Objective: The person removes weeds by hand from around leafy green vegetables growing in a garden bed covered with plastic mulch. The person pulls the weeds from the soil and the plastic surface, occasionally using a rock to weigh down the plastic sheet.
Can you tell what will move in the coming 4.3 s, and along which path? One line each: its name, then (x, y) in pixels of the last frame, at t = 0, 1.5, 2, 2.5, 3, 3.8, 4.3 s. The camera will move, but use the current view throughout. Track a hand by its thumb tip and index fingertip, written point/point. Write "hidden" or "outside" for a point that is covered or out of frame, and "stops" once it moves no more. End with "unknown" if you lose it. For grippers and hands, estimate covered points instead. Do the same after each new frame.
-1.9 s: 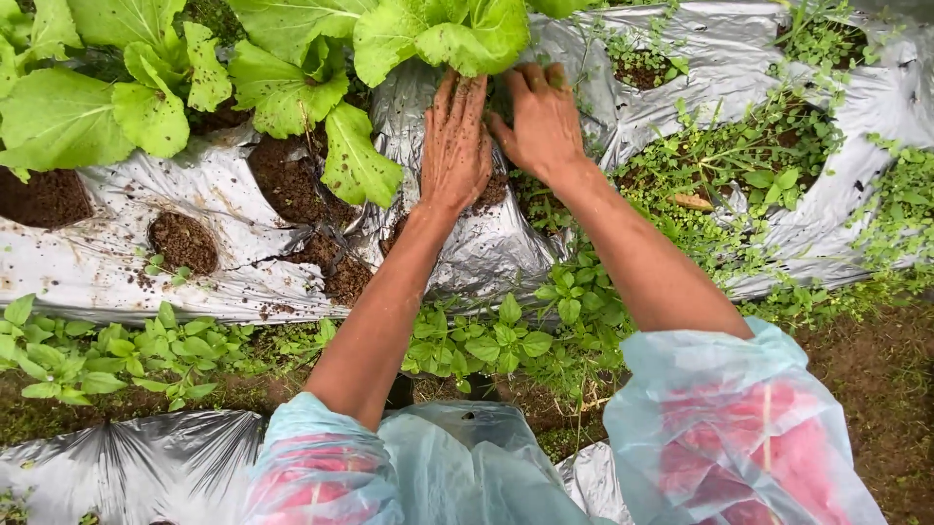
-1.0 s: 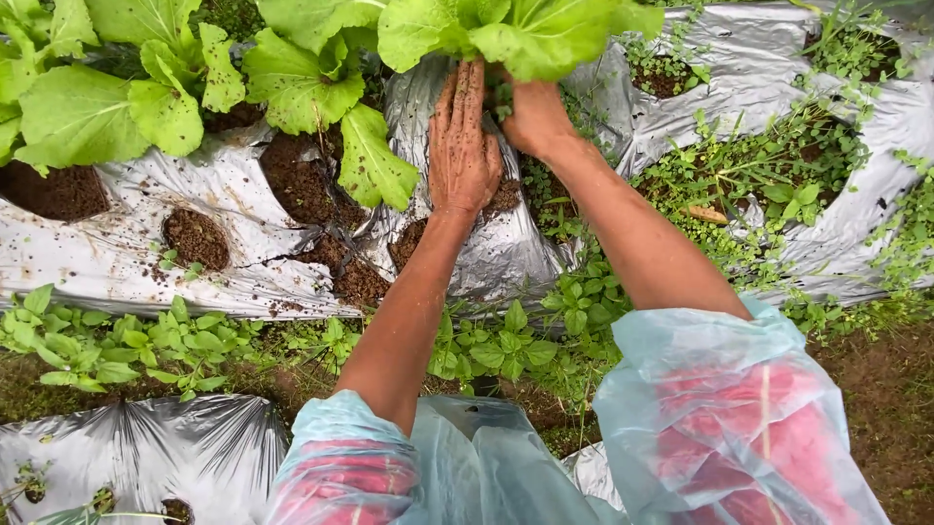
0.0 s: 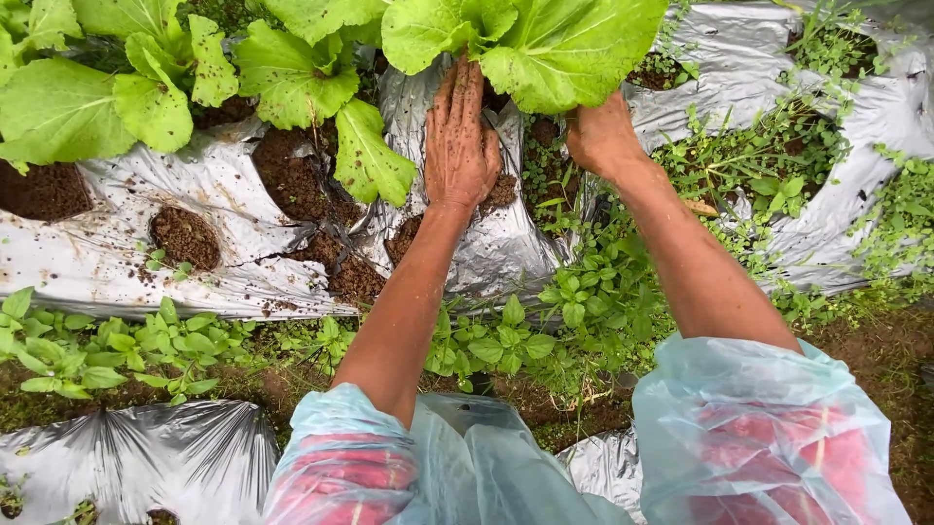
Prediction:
clump of small weeds with soil: (569, 128) (521, 129) (534, 158) (528, 175) (521, 179) (523, 213) (548, 203)
right hand: (586, 137)/(575, 136) (543, 151)/(533, 128) (563, 187)/(541, 171) (566, 202)/(529, 153) (564, 197)/(521, 138) (554, 225)/(535, 209) (548, 224)/(529, 184)

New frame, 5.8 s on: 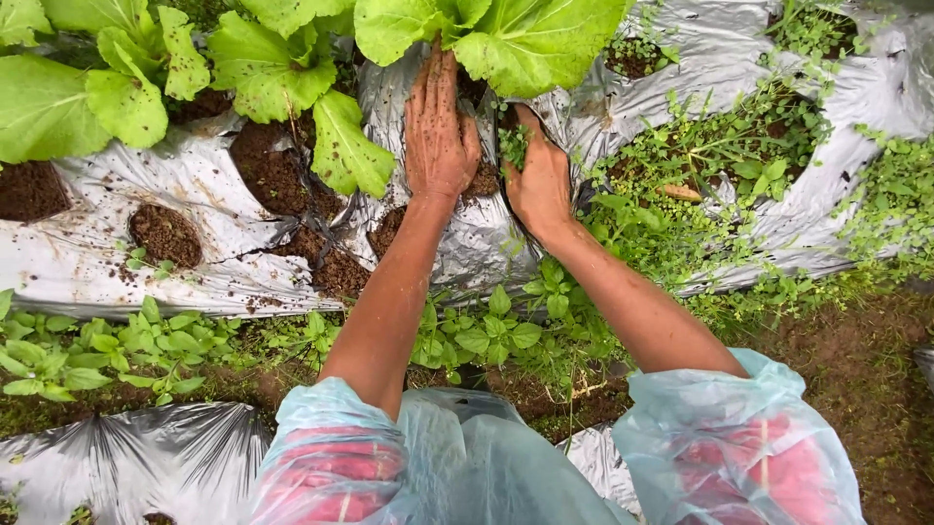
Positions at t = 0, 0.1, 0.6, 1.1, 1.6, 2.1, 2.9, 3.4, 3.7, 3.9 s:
clump of small weeds with soil: (514, 144) (509, 142) (525, 179) (513, 173) (588, 147) outside hidden hidden hidden hidden
left hand: (467, 115)/(446, 56) (468, 116)/(446, 57) (470, 119)/(451, 54) (467, 116)/(450, 53) (470, 122)/(454, 54) (469, 123)/(451, 58) (471, 120)/(458, 68) (470, 115)/(448, 57) (492, 151)/(496, 103) (605, 181)/(630, 137)
right hand: (525, 160)/(518, 107) (517, 157)/(514, 107) (559, 192)/(536, 160) (541, 182)/(517, 162) (572, 151)/(582, 120) outside (473, 100)/(488, 44) (645, 346)/(643, 331) (682, 369)/(683, 352) (768, 269)/(778, 255)

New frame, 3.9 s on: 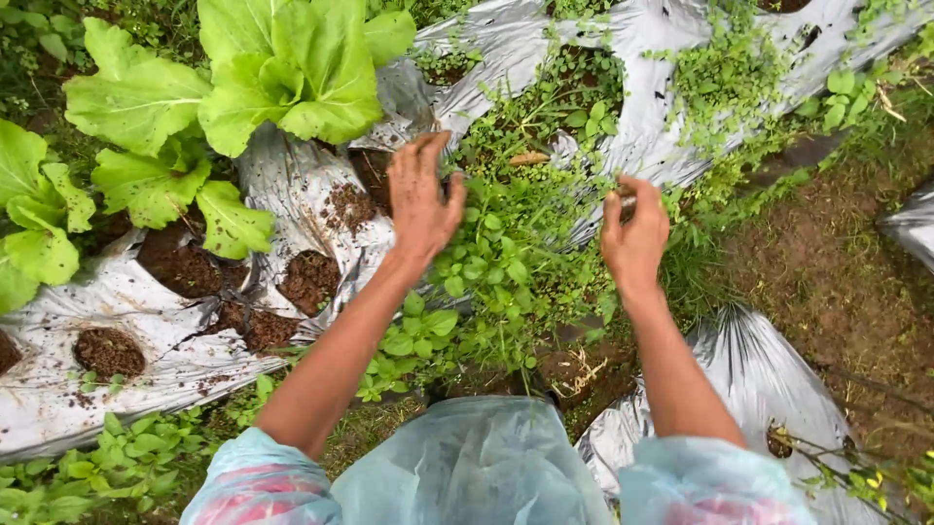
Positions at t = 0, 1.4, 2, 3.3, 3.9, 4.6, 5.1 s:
bunch of small-leaved green weeds: (572, 80) (581, 73) (589, 87) (605, 77) (609, 96) (597, 107) (562, 64)
broad-leaved green sprig: (593, 120) (643, 47) stops
left hand: (450, 177)/(447, 135) (574, 91)/(576, 74) (590, 100)/(593, 74) (604, 118)/(602, 84) (586, 118)/(599, 103) (582, 128)/(602, 99) (573, 79)/(579, 78)
right hand: (612, 196)/(615, 182) (650, 57)/(643, 53) (645, 57)/(642, 51) (647, 60)/(643, 56) (650, 59)/(644, 58) (649, 54)/(646, 51) (649, 54)/(648, 48)

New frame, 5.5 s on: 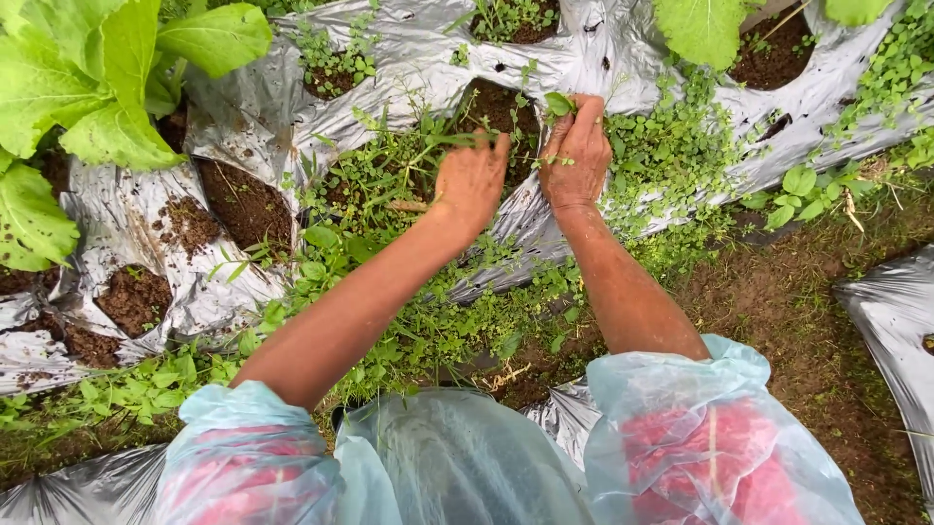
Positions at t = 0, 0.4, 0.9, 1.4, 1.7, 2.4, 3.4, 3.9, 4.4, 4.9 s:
bunch of small-leaved green weeds: (474, 137) (472, 127) (493, 116) (454, 112) (440, 122) (373, 157) (404, 120) (392, 167) (381, 155) (344, 192)
left hand: (467, 171)/(487, 147) (470, 167)/(496, 133) (467, 165)/(512, 140) (410, 146)/(457, 103) (418, 159)/(445, 144) (343, 202)/(352, 170) (410, 164)/(403, 150) (402, 193)/(397, 184) (357, 176)/(387, 147) (326, 226)/(339, 198)

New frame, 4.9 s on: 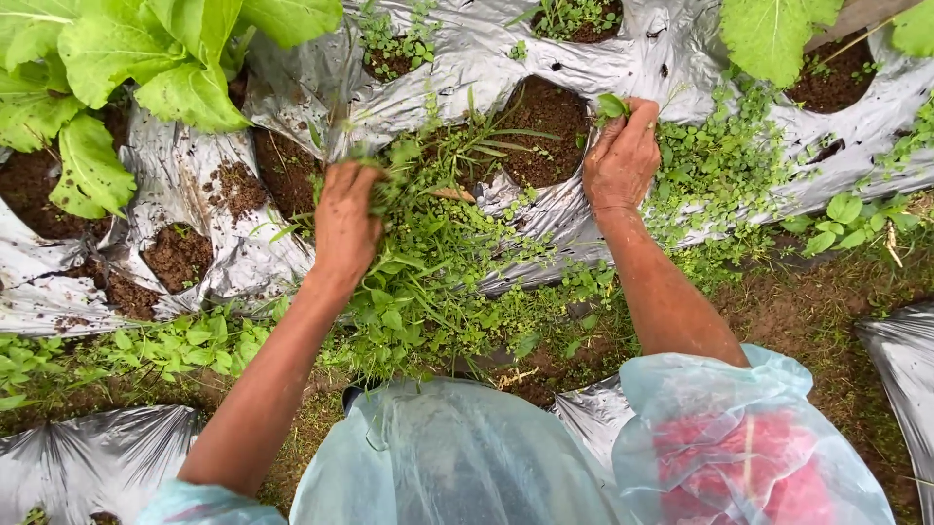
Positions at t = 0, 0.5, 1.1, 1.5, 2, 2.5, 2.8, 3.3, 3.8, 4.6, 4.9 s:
bunch of small-leaved green weeds: (391, 172) (413, 163) (433, 170) (429, 208) (444, 199) (466, 237) (487, 222) (491, 215) (480, 221) (487, 211) (463, 229)
left hand: (369, 204)/(386, 178) (383, 185)/(403, 157) (425, 208)/(451, 188) (408, 234)/(426, 197) (415, 222)/(445, 208) (442, 255)/(461, 231) (468, 245)/(490, 226) (488, 231)/(491, 212) (479, 229)/(489, 219) (487, 222)/(487, 186) (450, 214)/(458, 210)

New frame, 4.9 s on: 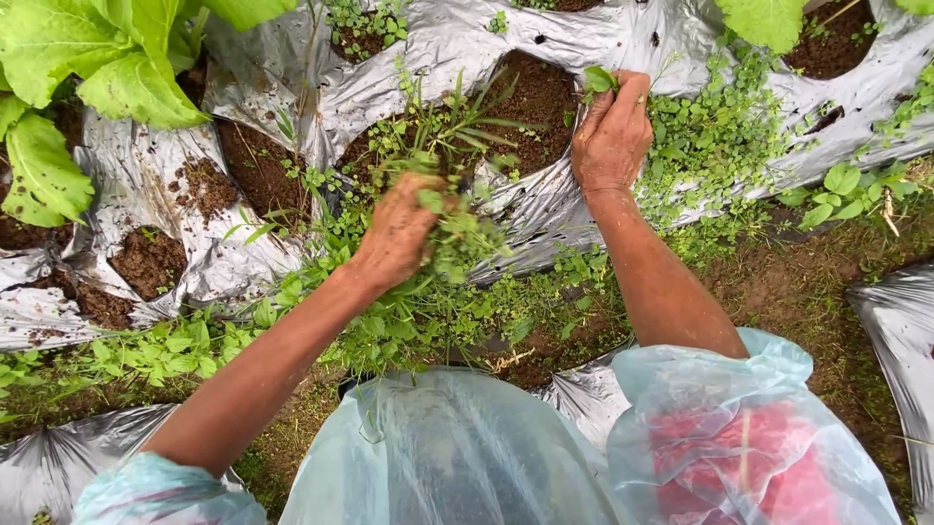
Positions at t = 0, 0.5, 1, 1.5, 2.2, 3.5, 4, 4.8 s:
bunch of small-leaved green weeds: (450, 219) (366, 176) (398, 167) (332, 286) (261, 330) (241, 365) (238, 367) (219, 375)
tuft of grassy weeds: (450, 128) (450, 128) (450, 128) (450, 128) (446, 146) (437, 153) (444, 147) (454, 165)
left hand: (435, 204)/(444, 199) (383, 209)/(357, 155) (375, 219)/(392, 178) (364, 318)/(349, 282) (300, 364)/(256, 336) (272, 393)/(229, 373) (267, 394)/(220, 377) (255, 404)/(214, 383)
right hand: (613, 89)/(614, 84) (613, 89)/(614, 84) (612, 91)/(614, 83) (613, 90)/(616, 82) (414, 218)/(403, 213) (393, 229)/(395, 197) (407, 203)/(429, 173) (433, 227)/(428, 204)

